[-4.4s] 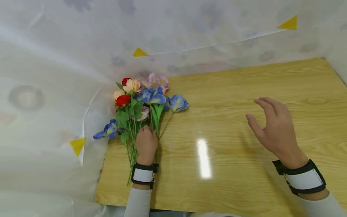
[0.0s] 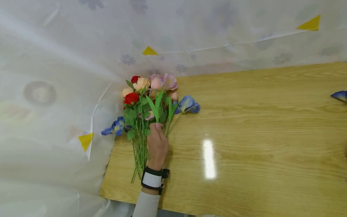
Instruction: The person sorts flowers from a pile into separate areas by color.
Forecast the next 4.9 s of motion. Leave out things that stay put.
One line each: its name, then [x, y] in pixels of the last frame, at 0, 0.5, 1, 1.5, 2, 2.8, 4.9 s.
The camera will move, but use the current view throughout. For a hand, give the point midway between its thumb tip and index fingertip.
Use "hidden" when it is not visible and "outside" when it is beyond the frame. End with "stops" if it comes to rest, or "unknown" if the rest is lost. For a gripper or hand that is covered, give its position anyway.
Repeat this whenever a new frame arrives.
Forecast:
pink tulip: [157, 110] [154, 110] [162, 110] [186, 117] [197, 119] [268, 87] [319, 106]
pink tulip: [171, 113] [171, 113] [171, 113] [171, 113] [171, 113] [171, 113] [162, 101]
left hand: [162, 125] [162, 126] [177, 125] [203, 130] [216, 133] [179, 136] [166, 136]

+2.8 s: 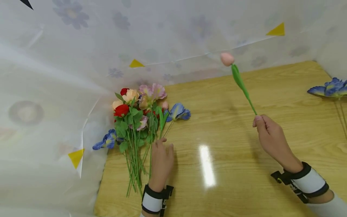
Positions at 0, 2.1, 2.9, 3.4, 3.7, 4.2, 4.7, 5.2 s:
pink tulip: [244, 89] [285, 101] [277, 96] stops
pink tulip: [162, 122] [153, 109] [149, 101] [177, 96] [196, 98] [221, 104] [240, 108] [251, 88]
left hand: [171, 142] [159, 143] [161, 140] [180, 142] [194, 144] [209, 146] [218, 150] [188, 134]
right hand: [257, 123] [308, 129] [283, 121] [236, 126] [219, 130] [211, 135] [221, 134] [251, 118]

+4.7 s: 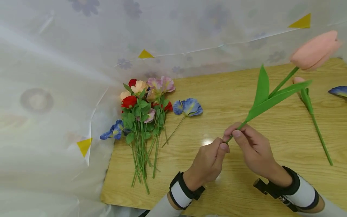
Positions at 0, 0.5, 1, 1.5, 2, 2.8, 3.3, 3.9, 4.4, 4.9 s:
pink tulip: [259, 107] [274, 86] [309, 79] [345, 75] [336, 85] [320, 97] [309, 103] [305, 104] [302, 107] [302, 107]
blue iris: [188, 108] [188, 108] [188, 108] [188, 108] [189, 108] [165, 89] [163, 85] [167, 84] [172, 82] [220, 85]
left hand: [228, 150] [197, 131] [178, 133] [176, 136] [173, 138] [165, 134] [166, 134] [168, 133] [173, 132] [201, 138]
right hand: [234, 133] [268, 119] [300, 113] [336, 110] [335, 112] [324, 118] [328, 121] [326, 125] [317, 126] [264, 122]

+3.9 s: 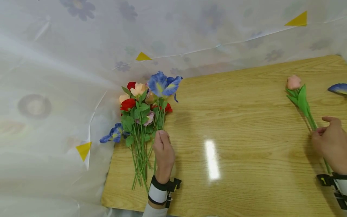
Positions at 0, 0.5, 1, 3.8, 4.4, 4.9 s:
blue iris: [164, 87] [169, 85] [217, 87] hidden hidden [341, 114]
pink-purple iris: [152, 90] [152, 90] [152, 90] [164, 84] [171, 67] [154, 60]
left hand: [167, 135] [172, 135] [200, 140] [164, 139] [171, 132] [175, 132]
right hand: [326, 124] [316, 125] [263, 123] unknown

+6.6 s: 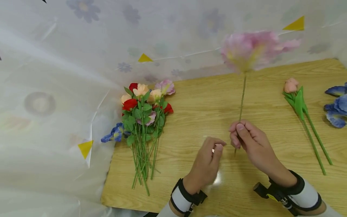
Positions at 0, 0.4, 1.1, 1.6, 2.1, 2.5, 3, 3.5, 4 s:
pink-purple iris: [251, 52] [243, 65] [261, 69] [263, 75] [264, 79] [262, 83] [266, 87] [274, 90] [267, 92]
pink-purple iris: [166, 88] [166, 88] [166, 88] [166, 88] [165, 85] [165, 73] [147, 66] [159, 64] [170, 64]
left hand: [222, 145] [167, 127] [158, 125] [159, 123] [158, 124] [155, 122] [160, 124] [170, 127] [177, 130]
right hand: [236, 131] [252, 130] [275, 128] [278, 127] [278, 128] [277, 128] [283, 128] [285, 134] [281, 135]

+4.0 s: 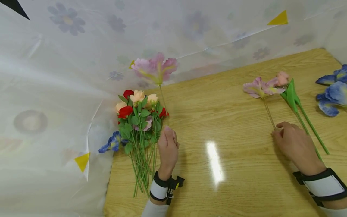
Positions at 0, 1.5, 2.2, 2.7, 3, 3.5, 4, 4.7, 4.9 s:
pink-purple iris: [157, 71] [236, 78] [277, 78] [277, 85] [269, 90] [261, 101] [252, 103] [245, 109] [245, 108]
peach rose: [151, 112] [151, 112] [151, 112] [151, 112] [151, 113] [151, 111] [146, 105] [142, 100] [141, 98]
left hand: [173, 134] [234, 158] [167, 138] [157, 141] [158, 142] [153, 138] [151, 137] [153, 139] [157, 140]
right hand: [277, 129] [236, 129] [284, 118] [290, 119] [284, 123] [286, 128] [281, 129] [278, 127] [278, 125]

